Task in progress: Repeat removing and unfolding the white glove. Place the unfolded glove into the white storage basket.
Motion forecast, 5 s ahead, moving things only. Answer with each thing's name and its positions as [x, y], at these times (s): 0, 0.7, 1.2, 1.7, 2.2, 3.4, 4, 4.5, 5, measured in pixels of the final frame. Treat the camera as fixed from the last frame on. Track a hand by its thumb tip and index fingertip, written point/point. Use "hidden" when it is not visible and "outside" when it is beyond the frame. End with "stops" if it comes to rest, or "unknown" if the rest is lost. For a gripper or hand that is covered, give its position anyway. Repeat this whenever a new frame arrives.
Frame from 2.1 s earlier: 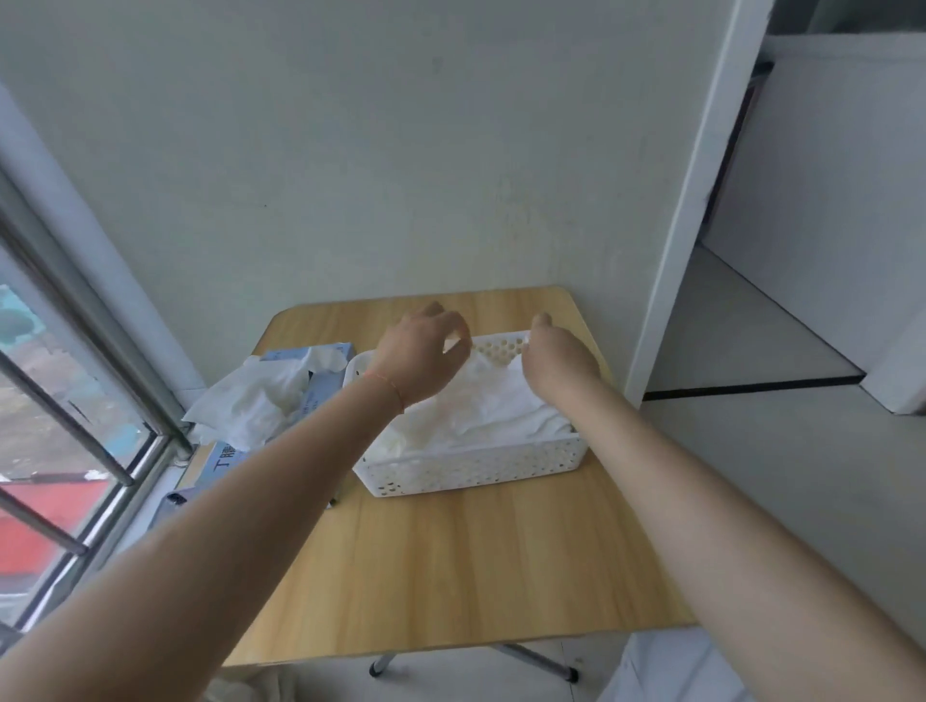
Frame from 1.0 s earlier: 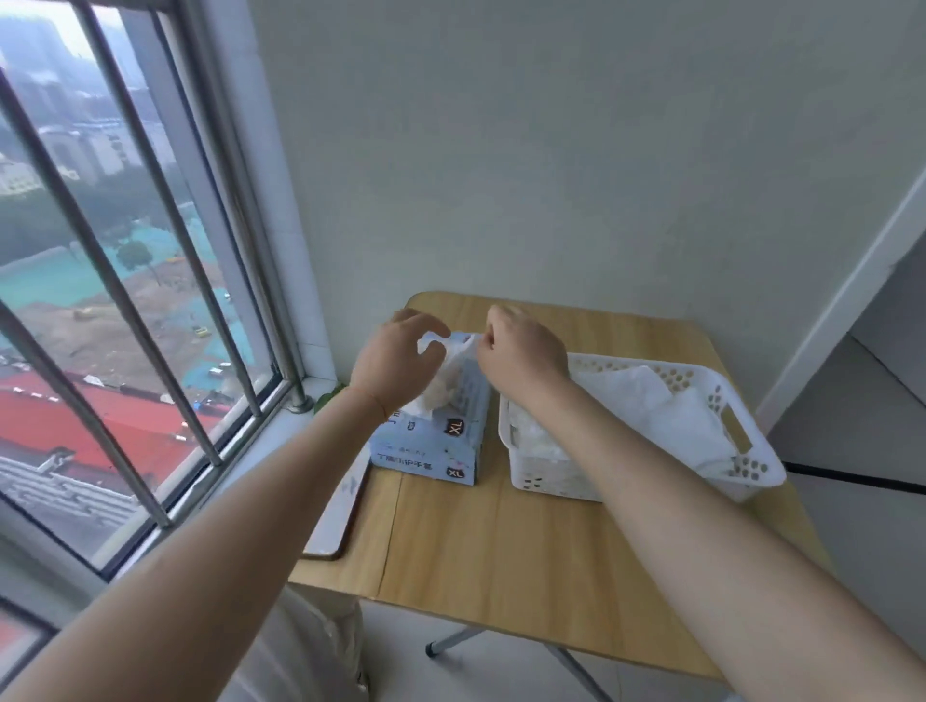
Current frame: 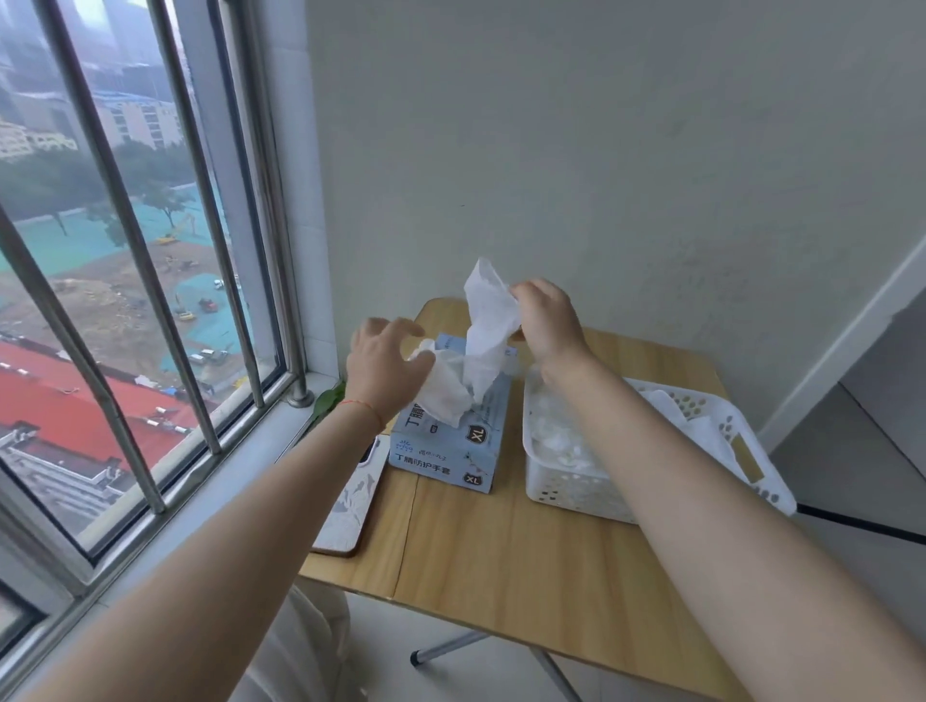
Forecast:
white disposable glove: [488, 326] [537, 382] [573, 425] [556, 417] [619, 413] [708, 451] [745, 459] [655, 445] [655, 445]
left hand: [423, 353]/[424, 337] [521, 328]/[521, 345] [527, 391]/[542, 381] [484, 397]/[488, 400] [563, 348]/[548, 358] [651, 479]/[636, 402] [649, 465]/[633, 389] [562, 377]/[561, 358] [416, 386]/[406, 371]
right hand: [515, 291]/[518, 305] [567, 298]/[527, 337] [532, 318]/[536, 343] [575, 313]/[599, 317] [663, 379]/[660, 376] [672, 395]/[673, 400] [638, 414]/[648, 397] [586, 378]/[573, 361] [459, 388]/[460, 388]

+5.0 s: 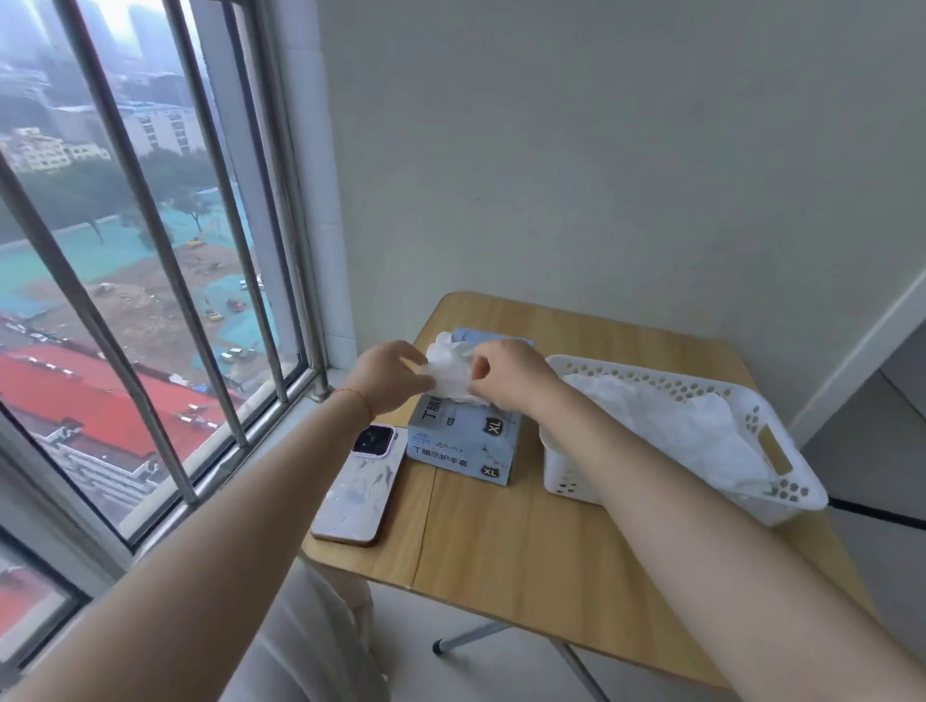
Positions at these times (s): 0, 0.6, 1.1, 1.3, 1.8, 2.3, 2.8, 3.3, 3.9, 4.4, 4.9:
white disposable glove: [451, 368] [498, 326] [552, 339] [564, 354] [523, 411] [544, 392] [629, 393] [703, 442] [701, 441] [656, 435] [656, 435]
left hand: [432, 380]/[423, 365] [452, 344]/[449, 350] [482, 323]/[494, 284] [532, 305]/[540, 300] [533, 333]/[523, 356] [503, 391]/[502, 393] [600, 354]/[587, 365] [682, 416]/[684, 401] [652, 422]/[640, 386] [617, 364]/[603, 368] [448, 373]/[435, 370]
right hand: [475, 381]/[476, 382] [539, 288]/[531, 297] [559, 274]/[565, 278] [565, 265]/[537, 268] [529, 341]/[527, 349] [578, 295]/[577, 302] [699, 364]/[691, 370] [761, 411]/[757, 383] [742, 400]/[736, 384] [660, 369]/[659, 374] [470, 375]/[478, 368]

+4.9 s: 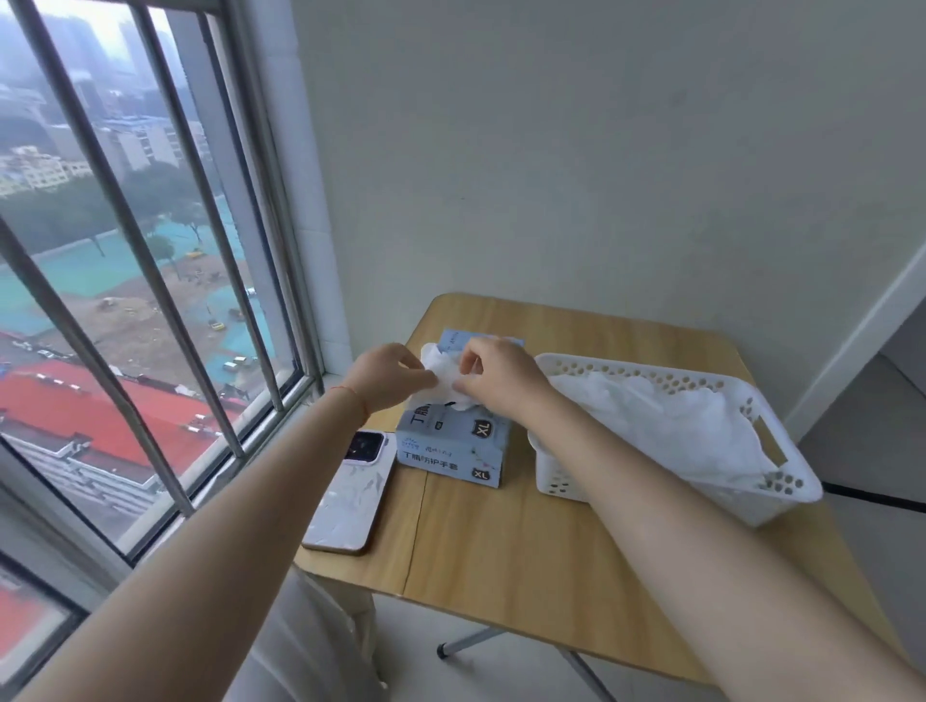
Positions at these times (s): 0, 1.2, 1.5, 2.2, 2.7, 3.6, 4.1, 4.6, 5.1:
white disposable glove: [443, 376] [531, 365] [516, 402] [547, 376] [571, 384] [696, 432] [646, 432] stops
white disposable glove: hidden hidden hidden hidden hidden [455, 383] [455, 383] [444, 381] [463, 348]
left hand: [434, 376]/[421, 374] [490, 303]/[492, 315] [501, 347]/[499, 355] [521, 345]/[508, 368] [535, 343]/[529, 354] [670, 447]/[658, 390] [664, 381]/[652, 354] [424, 381]/[435, 366] [432, 361]/[447, 335]
right hand: [455, 377]/[463, 370] [544, 274]/[531, 304] [525, 333]/[530, 338] [593, 292]/[627, 307] [610, 310]/[639, 318] [743, 412]/[734, 376] [708, 352]/[722, 359] [455, 375]/[464, 370] [488, 313]/[481, 325]

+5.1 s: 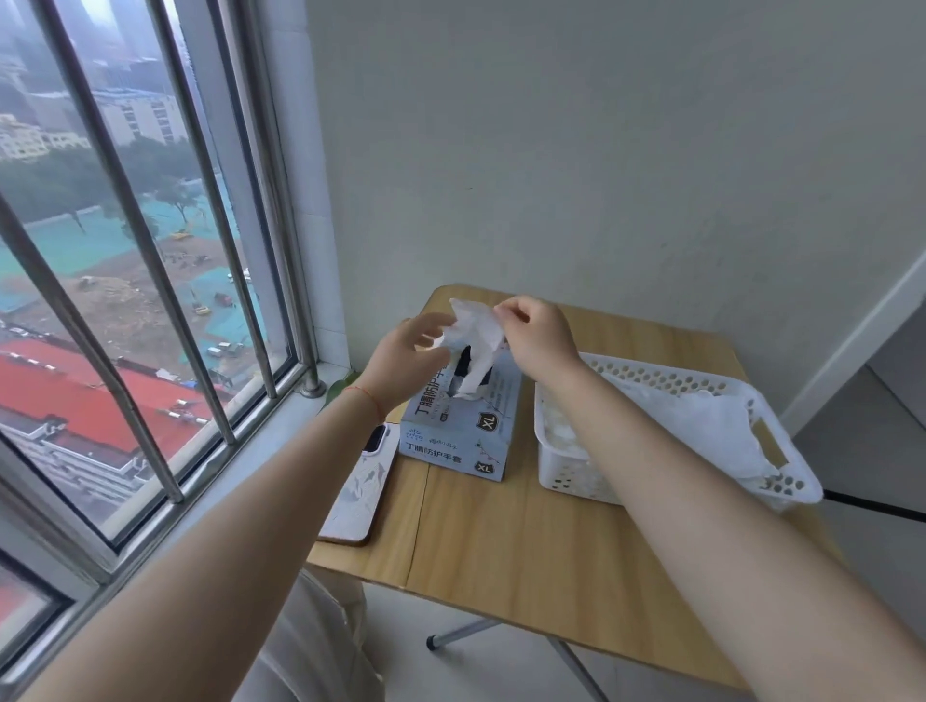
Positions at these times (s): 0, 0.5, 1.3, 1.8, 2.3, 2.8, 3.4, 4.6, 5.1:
white disposable glove: [473, 340] [517, 335] [541, 397] [553, 379] [674, 426] [721, 437] [671, 424] stops
left hand: [441, 352]/[457, 326] [492, 295]/[493, 306] [529, 337]/[536, 355] [513, 352]/[511, 361] [637, 363]/[636, 347] [653, 463]/[647, 394] [629, 355]/[607, 339] [492, 429]/[443, 338] [492, 432]/[444, 344]
right hand: [500, 306]/[492, 317] [555, 256]/[517, 297] [573, 292]/[581, 308] [603, 309]/[614, 324] [718, 386]/[716, 406] [762, 427]/[748, 398] [654, 348]/[655, 344] [471, 281]/[470, 290] [467, 396]/[485, 390]

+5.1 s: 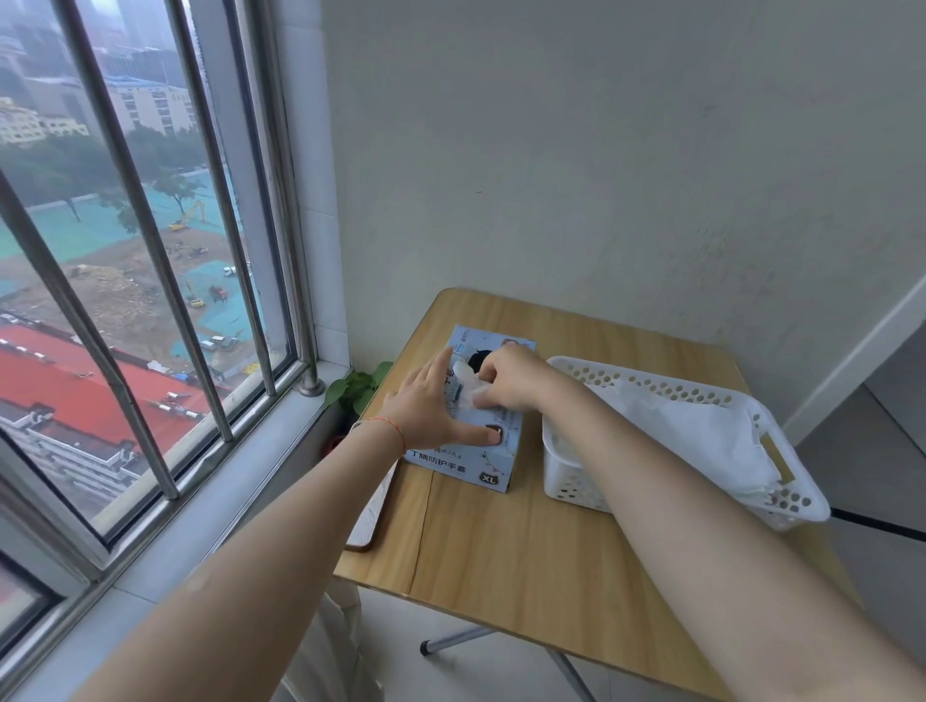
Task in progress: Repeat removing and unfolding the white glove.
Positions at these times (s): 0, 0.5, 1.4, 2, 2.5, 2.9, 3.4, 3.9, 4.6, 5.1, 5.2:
white disposable glove: [467, 379] [467, 364] [483, 361] [506, 360] [505, 354] [482, 367] [483, 367] [503, 361] [529, 350] [557, 321] [559, 327]
left hand: [500, 439]/[452, 348] [502, 436]/[454, 365] [449, 332]/[442, 324] [503, 377]/[491, 345] [496, 396]/[486, 347] [480, 338]/[482, 341] [495, 342]/[489, 349] [533, 397]/[508, 331] [519, 411]/[509, 348] [519, 415]/[475, 393] [523, 412]/[490, 361]
right hand: [474, 401]/[492, 395] [469, 347]/[478, 348] [538, 360]/[536, 356] [537, 339]/[533, 334] [531, 332]/[527, 326] [511, 329]/[506, 312] [500, 353]/[505, 355] [527, 340]/[523, 341] [558, 306]/[554, 313] [599, 277]/[596, 280] [600, 285]/[598, 290]

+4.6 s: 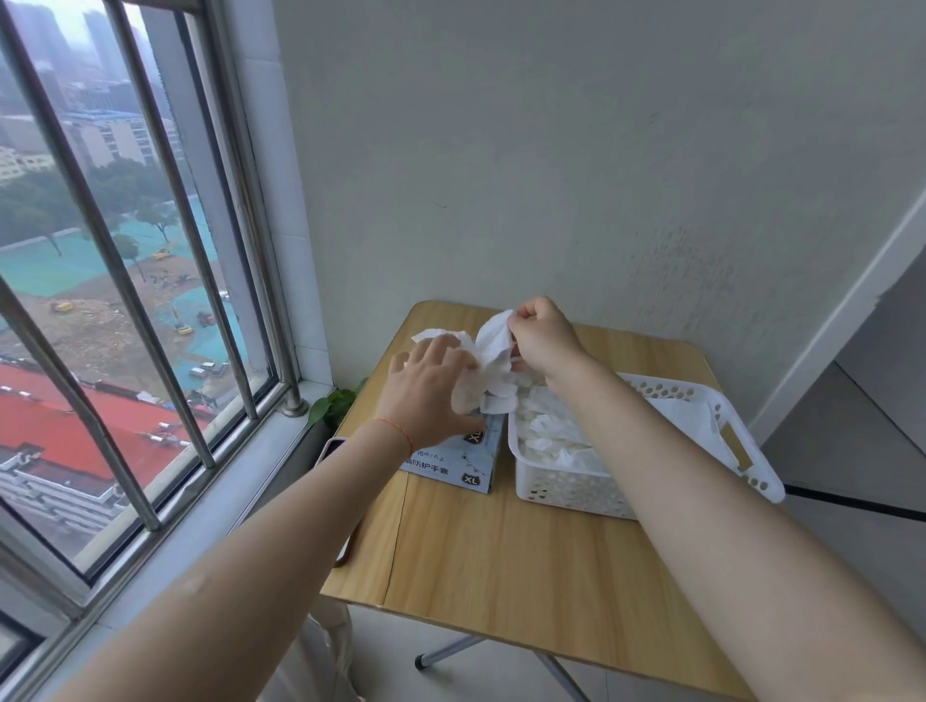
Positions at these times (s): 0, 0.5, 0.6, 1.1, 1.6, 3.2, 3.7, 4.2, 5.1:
white disposable glove: [492, 358] [515, 328] [519, 334] [499, 330] [490, 290] [556, 342] [522, 365] [501, 372] [516, 400]
left hand: [486, 417]/[473, 356] [487, 421]/[445, 403] [491, 418]/[457, 370] [485, 389]/[470, 369] [475, 403]/[474, 411] [559, 309]/[547, 331] [532, 305]/[511, 324] [476, 347]/[455, 354] [502, 396]/[503, 408]
right hand: [517, 313]/[513, 320] [551, 284]/[549, 286] [553, 291]/[552, 295] [523, 316]/[539, 319] [519, 262]/[514, 276] [571, 301]/[578, 309] [530, 359]/[544, 368] [536, 342]/[533, 342] [537, 283]/[537, 303]

